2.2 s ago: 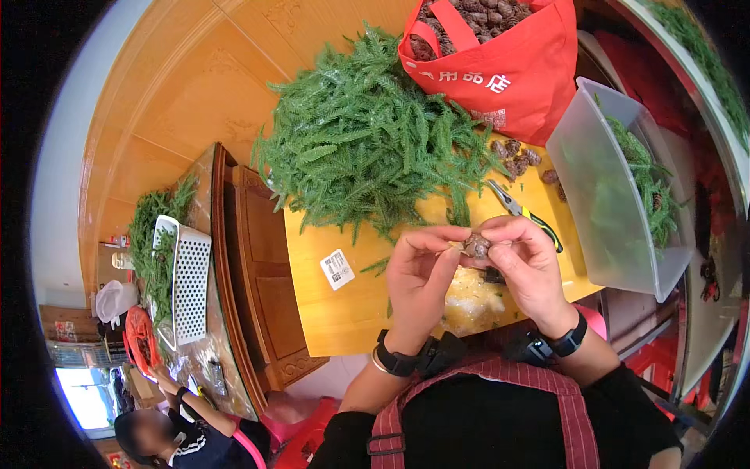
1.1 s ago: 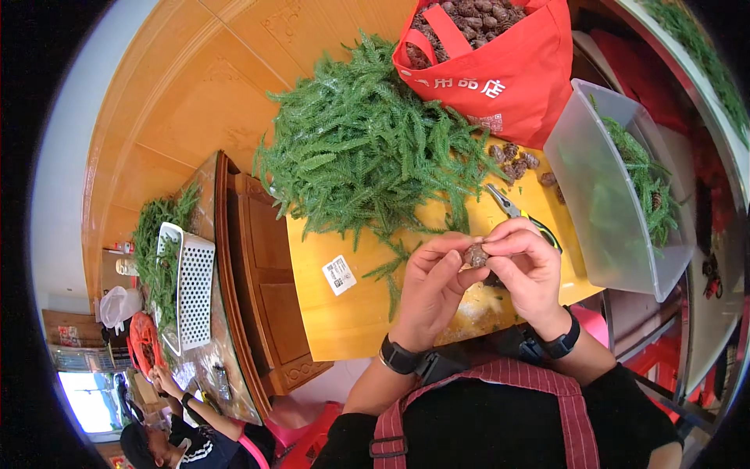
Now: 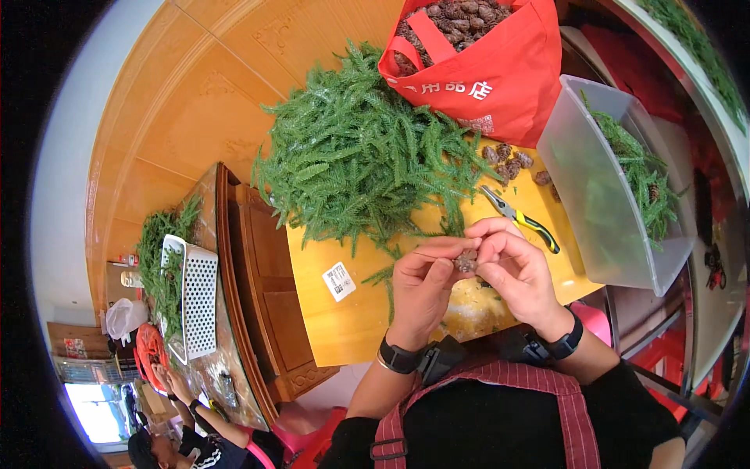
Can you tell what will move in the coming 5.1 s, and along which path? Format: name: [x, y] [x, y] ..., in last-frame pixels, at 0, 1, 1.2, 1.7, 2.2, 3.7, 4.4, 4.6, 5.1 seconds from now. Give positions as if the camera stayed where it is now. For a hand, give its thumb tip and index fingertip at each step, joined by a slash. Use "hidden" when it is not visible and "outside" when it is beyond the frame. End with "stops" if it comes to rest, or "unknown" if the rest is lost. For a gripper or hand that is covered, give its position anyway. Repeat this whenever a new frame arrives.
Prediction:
small brown pine cone with wire: [466, 260] [474, 268] [471, 268] [465, 267] [463, 271] [466, 290] [468, 293] [469, 295] [465, 300]
left hand: [442, 263]/[455, 251] [448, 262]/[461, 254] [446, 255]/[457, 255] [438, 245]/[452, 251] [445, 248]/[456, 254] [464, 289]/[472, 270] [469, 299]/[472, 282] [468, 298]/[472, 280] [463, 304]/[469, 283]
right hand: [478, 268]/[480, 266] [491, 251]/[487, 249] [488, 255]/[484, 256] [478, 258]/[476, 253] [478, 255]/[476, 254] [477, 276]/[478, 271] [474, 283]/[480, 279] [472, 284]/[476, 275] [480, 292]/[469, 280]

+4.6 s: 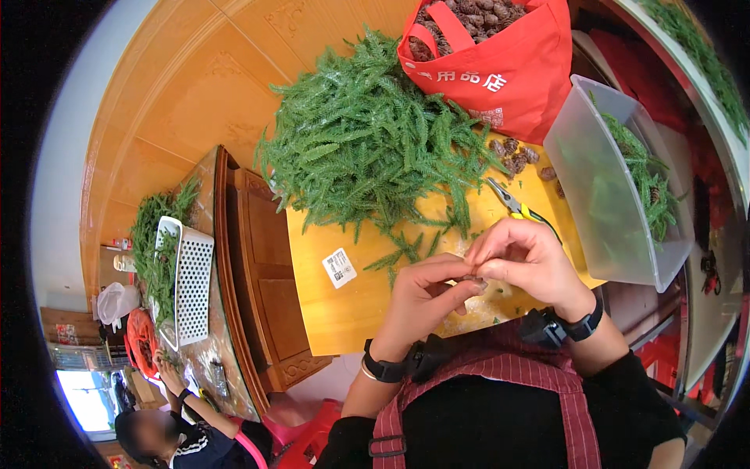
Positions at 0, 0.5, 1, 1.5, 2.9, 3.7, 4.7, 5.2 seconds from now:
small brown pine cone with wire: [477, 283] [474, 286] [479, 281] [476, 275] [477, 269] [479, 257] [466, 256] [457, 249]
left hand: [475, 286]/[480, 268] [471, 291]/[478, 271] [474, 286]/[467, 272] [475, 284]/[466, 268] [479, 280]/[473, 263] [469, 259]/[475, 246] [475, 269]/[456, 244] [442, 249]/[443, 240]
right hand: [482, 271]/[486, 262] [490, 279]/[480, 266] [493, 280]/[492, 269] [490, 271]/[486, 263] [489, 267]/[495, 263] [495, 250]/[504, 245] [532, 242]/[536, 216] [552, 237]/[557, 230]

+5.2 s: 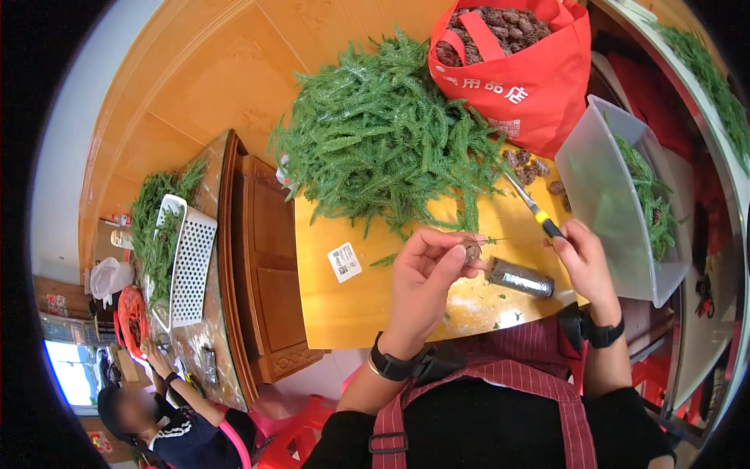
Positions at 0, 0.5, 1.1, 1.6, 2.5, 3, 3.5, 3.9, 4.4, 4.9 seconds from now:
small brown pine cone with wire: [470, 250] [470, 248] [469, 253] [468, 238] [473, 259] [480, 266] [488, 258] [497, 268] [480, 290] [480, 288]
yellow and black pliers: [540, 216] [532, 265] [531, 264] [524, 269] [521, 220] stops
green artificial pine sprig: [391, 256] [391, 256] [391, 256] [391, 256] [391, 256] [391, 256] [391, 256] [391, 256] [434, 270] [448, 246]
left hand: [456, 249]/[457, 240] [460, 251]/[455, 241] [466, 257]/[457, 244] [463, 252]/[458, 253] [480, 270]/[476, 230] [490, 275]/[488, 237] [472, 281]/[463, 238] [408, 262]/[395, 233] [409, 251]/[408, 239] [451, 254]/[441, 227]
right hand: [558, 247]/[563, 242] [543, 296]/[556, 289] [537, 291]/[554, 285] [529, 301]/[544, 298] [526, 262]/[527, 247] [493, 263]/[489, 255] [501, 244]/[493, 240] [505, 247]/[497, 246] [484, 282]/[475, 277] [485, 282]/[476, 277]

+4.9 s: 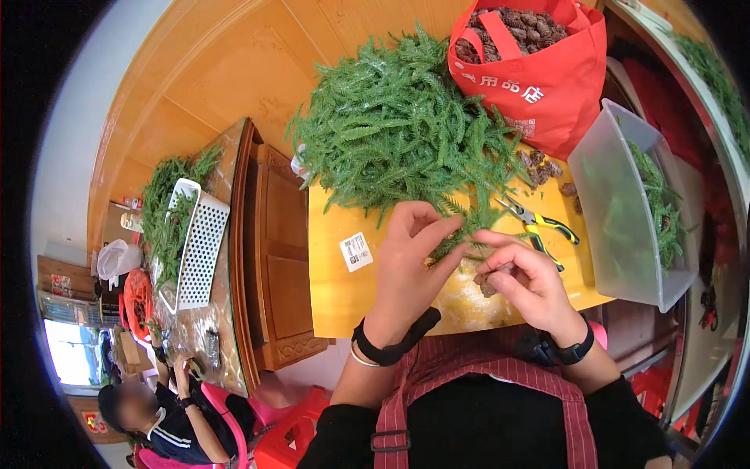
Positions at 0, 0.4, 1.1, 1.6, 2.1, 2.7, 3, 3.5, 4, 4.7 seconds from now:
small brown pine cone with wire: [490, 281] [500, 277] [492, 256] [491, 255] [495, 248] [496, 243] [495, 245] [496, 251] hidden hidden
green artificial pine sprig: [463, 232] [473, 232] [481, 230] [479, 230] [485, 230] [492, 227] [492, 225] [498, 241] [490, 245] [489, 258]
left hand: [463, 247]/[454, 219] [456, 240]/[447, 230] [473, 246]/[462, 231] [475, 248]/[464, 221] [479, 252]/[466, 227] [481, 250]/[472, 232] [480, 247]/[474, 228] [488, 262]/[481, 247] [477, 263]/[473, 249] [488, 273]/[484, 254]
right hand: [495, 277]/[486, 271] [491, 277]/[485, 269] [488, 269]/[502, 252] [496, 268]/[505, 251] [496, 265]/[508, 242] [492, 258]/[509, 240] [491, 260]/[509, 244] [495, 265]/[512, 254] [499, 266]/[505, 237] [504, 266]/[499, 242]

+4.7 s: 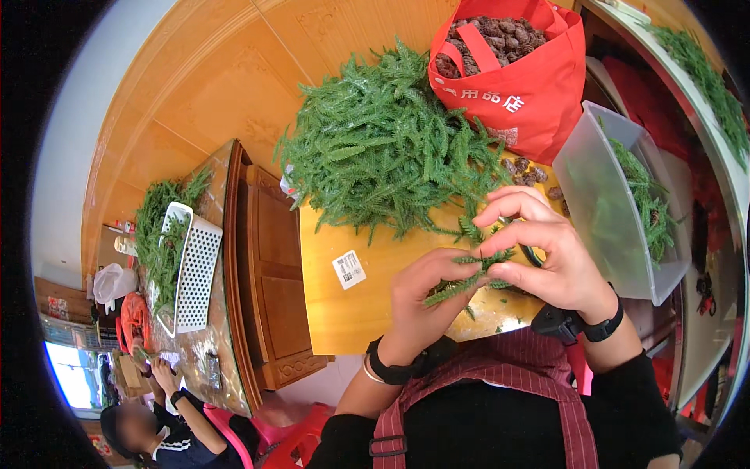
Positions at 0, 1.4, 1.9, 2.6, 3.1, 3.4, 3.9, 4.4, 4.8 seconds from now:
green artificial pine sprig: [476, 272] [493, 270] [493, 272] [492, 270] [490, 274] [487, 276] [483, 289] [481, 289] [479, 283]
left hand: [479, 284]/[473, 266] [489, 256]/[480, 244] [475, 253]/[470, 243] [489, 271]/[479, 260] [482, 275]/[477, 268] [482, 285]/[480, 271] [486, 289]/[476, 277] [478, 284]/[469, 273] [471, 287]/[461, 272]
right hand: [494, 277]/[487, 254] [496, 254]/[502, 246] [494, 248]/[500, 244] [504, 257]/[505, 250] [505, 262]/[508, 254] [501, 262]/[501, 258] [494, 268]/[496, 262] [503, 269]/[496, 263] [509, 276]/[507, 257]

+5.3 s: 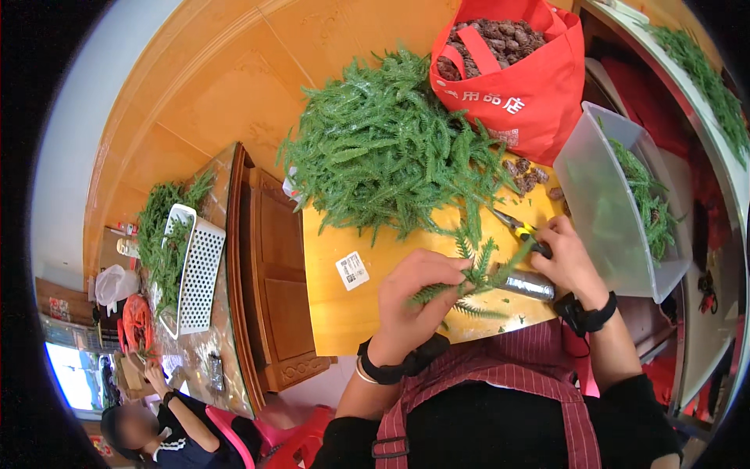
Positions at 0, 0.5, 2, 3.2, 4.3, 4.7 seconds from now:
small brown pine cone with wire: hidden [426, 291] [430, 299] [445, 268] hidden hidden
yellow and black pliers: [524, 232] [559, 258] [511, 283] [523, 253] [537, 218] [557, 226]
green artificial pine sprig: [476, 280] [446, 298] [439, 314] [447, 269] [457, 279] [460, 280]
left hand: [462, 281]/[456, 276] [429, 271]/[422, 256] [436, 278]/[446, 267] [438, 257]/[439, 234] [428, 248]/[407, 229] [439, 287]/[453, 275]
right hand: [540, 255]/[543, 243] [574, 277]/[559, 264] [526, 327]/[535, 294] [530, 294]/[553, 274] [547, 255]/[549, 249] [565, 265]/[544, 248]

